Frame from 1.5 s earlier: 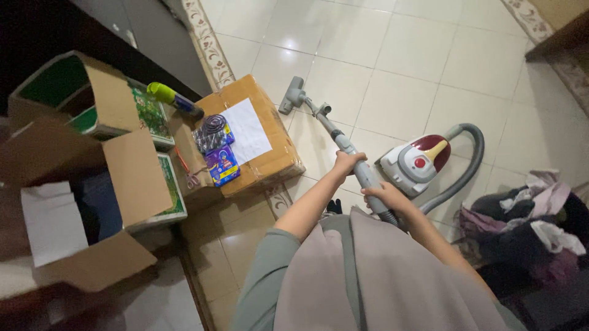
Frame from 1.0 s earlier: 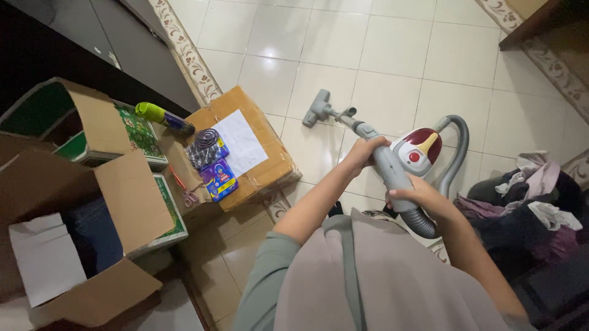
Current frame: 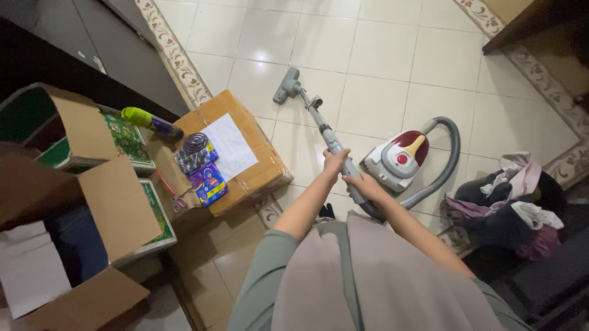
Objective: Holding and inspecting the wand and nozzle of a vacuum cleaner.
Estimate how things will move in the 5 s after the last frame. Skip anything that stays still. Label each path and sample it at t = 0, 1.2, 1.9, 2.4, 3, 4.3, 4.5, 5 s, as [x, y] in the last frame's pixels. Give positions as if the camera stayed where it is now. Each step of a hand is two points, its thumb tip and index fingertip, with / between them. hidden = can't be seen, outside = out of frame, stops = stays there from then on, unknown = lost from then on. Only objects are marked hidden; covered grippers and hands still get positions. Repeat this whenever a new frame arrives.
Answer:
grey vacuum cleaner wand with floor nozzle: [326, 131] [323, 124] [347, 122] [386, 117] [377, 126] [343, 133] [349, 131] [365, 135]
left hand: [348, 148]/[333, 148] [343, 149]/[322, 138] [373, 141]/[353, 140] [404, 122]/[406, 125] [396, 134]/[394, 138] [359, 137]/[355, 143] [368, 133]/[367, 138] [385, 132]/[385, 133]
right hand: [344, 177]/[345, 179] [337, 172]/[337, 178] [373, 167]/[372, 176] [432, 158]/[414, 163] [415, 168]/[408, 173] [382, 168]/[382, 178] [395, 165]/[392, 169] [419, 174]/[408, 166]

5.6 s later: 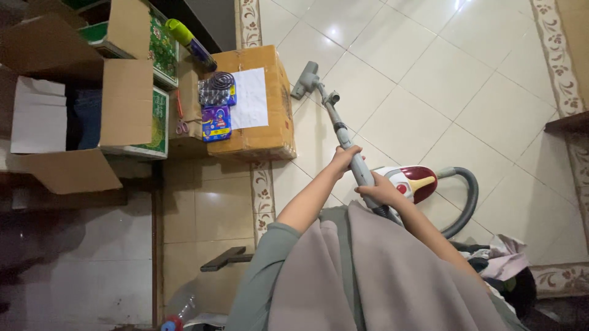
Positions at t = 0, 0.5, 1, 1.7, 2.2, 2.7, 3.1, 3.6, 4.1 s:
grey vacuum cleaner wand with floor nozzle: [340, 128] [319, 124] [334, 118] [317, 112] [333, 119] [351, 111] [349, 117] [392, 133] [443, 139]
left hand: [360, 147]/[352, 147] [337, 147]/[323, 144] [359, 137]/[356, 141] [333, 132]/[331, 134] [352, 136]/[349, 141] [370, 123]/[370, 131] [361, 134]/[361, 138] [414, 156]/[407, 160] [466, 146]/[460, 154]
right hand: [357, 189]/[361, 180] [327, 185]/[338, 174] [350, 182]/[361, 165] [315, 168]/[319, 168] [336, 178]/[342, 179] [362, 169]/[355, 167] [356, 167]/[357, 172] [412, 188]/[409, 194] [482, 192]/[455, 192]

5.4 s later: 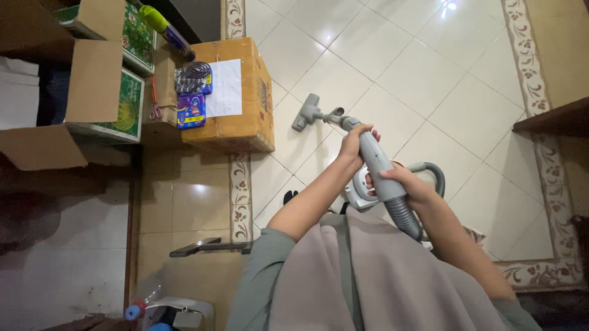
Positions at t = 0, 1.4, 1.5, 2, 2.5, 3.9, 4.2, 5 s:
grey vacuum cleaner wand with floor nozzle: [348, 123] [303, 116] [303, 114] [286, 102] [281, 107] [325, 114] [355, 114] [339, 114]
left hand: [369, 125]/[369, 128] [327, 135]/[327, 139] [328, 131]/[328, 137] [306, 119]/[311, 122] [302, 128]/[304, 132] [346, 134]/[330, 135] [379, 129]/[375, 137] [355, 128]/[354, 132]
right hand: [382, 171]/[367, 167] [312, 171]/[316, 175] [315, 171]/[318, 175] [288, 150]/[291, 152] [280, 157]/[285, 160] [336, 167]/[339, 171] [380, 170]/[375, 169] [353, 160]/[350, 166]

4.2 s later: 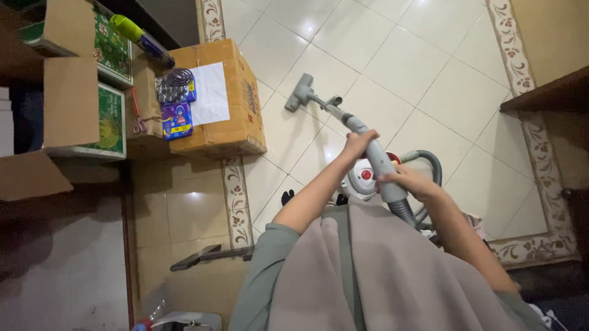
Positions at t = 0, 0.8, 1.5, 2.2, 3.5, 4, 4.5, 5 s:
grey vacuum cleaner wand with floor nozzle: [350, 120] [332, 121] [362, 132] [384, 104] [366, 112] [363, 101] [343, 107] [341, 107]
left hand: [375, 134]/[371, 142] [350, 132]/[349, 137] [385, 153]/[380, 155] [404, 125]/[399, 133] [380, 142]/[370, 150] [375, 127]/[375, 134] [345, 134]/[338, 130] [348, 134]/[335, 129]
right hand: [380, 179]/[375, 177] [351, 168]/[348, 174] [382, 187]/[379, 184] [387, 156]/[380, 151] [350, 169]/[354, 179] [344, 154]/[342, 155] [314, 162]/[326, 158] [323, 173]/[333, 167]

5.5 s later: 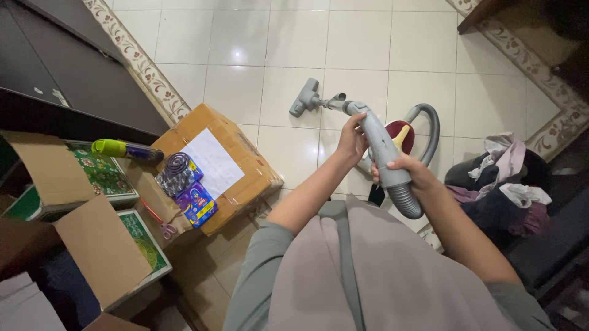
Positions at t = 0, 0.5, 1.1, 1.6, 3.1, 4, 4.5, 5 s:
grey vacuum cleaner wand with floor nozzle: [352, 108] [341, 108] [313, 108] [315, 109] [357, 107] [319, 105] [401, 108] [433, 96]
left hand: [362, 113]/[371, 116] [360, 117]/[363, 120] [330, 120]/[329, 126] [333, 118]/[334, 123] [392, 119]/[388, 126] [346, 125]/[326, 120] [435, 122]/[424, 131] [466, 107]/[459, 112]
right hand: [390, 164]/[372, 157] [363, 165]/[359, 157] [333, 150]/[342, 153] [344, 179]/[350, 149] [391, 170]/[396, 169] [342, 162]/[349, 154] [434, 165]/[437, 160] [469, 153]/[466, 148]

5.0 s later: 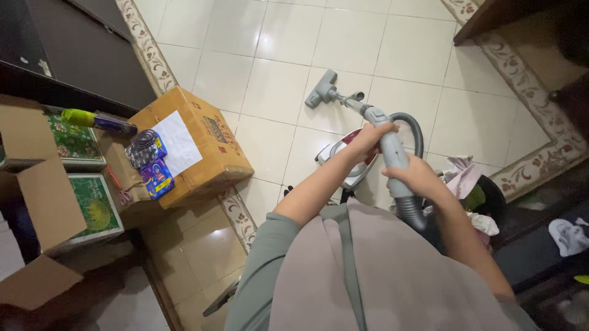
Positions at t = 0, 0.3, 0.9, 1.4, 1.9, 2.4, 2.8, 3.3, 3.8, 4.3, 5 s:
grey vacuum cleaner wand with floor nozzle: [367, 111] [350, 106] [334, 128] [313, 130] [298, 134] [262, 128] [238, 125] [233, 130] [229, 128] [224, 122] [235, 127]
left hand: [398, 128]/[397, 132] [375, 123]/[373, 124] [360, 141]/[343, 144] [337, 139]/[319, 137] [319, 140]/[303, 146] [288, 130]/[289, 133] [262, 133]/[253, 135] [257, 143]/[250, 144] [257, 135]/[265, 141] [246, 128]/[251, 132] [261, 134]/[261, 138]
right hand: [386, 173]/[390, 168] [363, 165]/[367, 154] [371, 189]/[365, 179] [341, 175]/[334, 172] [326, 177]/[330, 182] [290, 177]/[289, 173] [256, 174]/[259, 174] [250, 180]/[252, 181] [258, 176]/[262, 174] [239, 160]/[242, 170] [254, 163]/[263, 174]

